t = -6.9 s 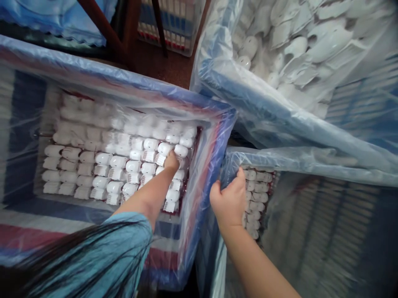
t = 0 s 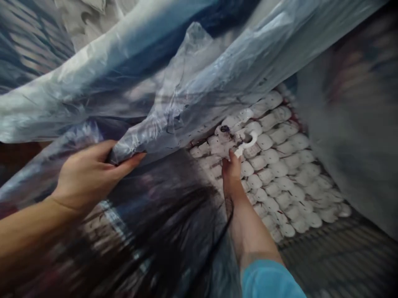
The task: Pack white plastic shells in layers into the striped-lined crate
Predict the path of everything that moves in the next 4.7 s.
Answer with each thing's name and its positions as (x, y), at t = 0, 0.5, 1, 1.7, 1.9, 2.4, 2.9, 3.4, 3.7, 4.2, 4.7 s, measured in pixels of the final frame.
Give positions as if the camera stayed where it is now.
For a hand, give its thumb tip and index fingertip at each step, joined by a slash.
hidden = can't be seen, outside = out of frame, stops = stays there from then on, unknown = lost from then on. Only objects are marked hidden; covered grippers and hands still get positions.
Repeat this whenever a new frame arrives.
white plastic shell: (223, 142) (211, 291) outside (95, 199) (115, 194) (118, 194) (108, 202) stops
white plastic shell with wiring: (247, 141) outside outside (120, 204) (124, 193) (120, 196) stops
white plastic shell: hidden hidden hidden hidden hidden hidden hidden (225, 135) (225, 135) (226, 135) (228, 225)
right hand: (231, 151)/(235, 149) outside/(245, 265) outside unknown

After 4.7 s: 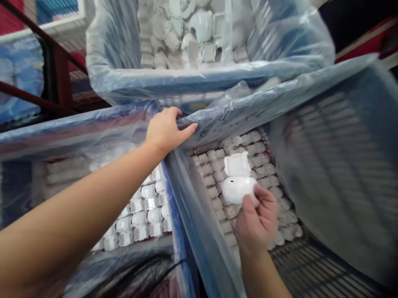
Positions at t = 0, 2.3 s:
white plastic shell: (238, 182) (87, 186)
left hand: (195, 125)/(182, 117) (96, 193)/(88, 187)

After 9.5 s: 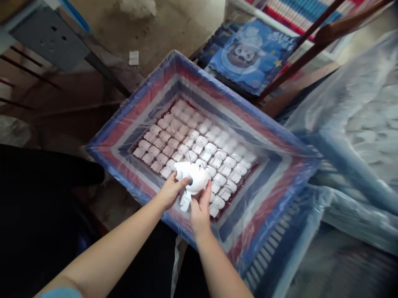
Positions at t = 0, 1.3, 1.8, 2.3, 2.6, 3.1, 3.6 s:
white plastic shell: (183, 174) (168, 118) stops
pair of white plastic shells: (197, 182) (183, 123) (183, 125) (182, 127) (183, 126) (180, 126) (180, 127)
left hand: (190, 177)/(187, 169) (166, 122)/(166, 113) (171, 127)/(166, 112) (175, 133)/(176, 127) (176, 136)/(175, 126) (171, 135)/(170, 125) (172, 141)/(171, 131)
right hand: (192, 194)/(208, 180) (175, 125)/(188, 129) unknown

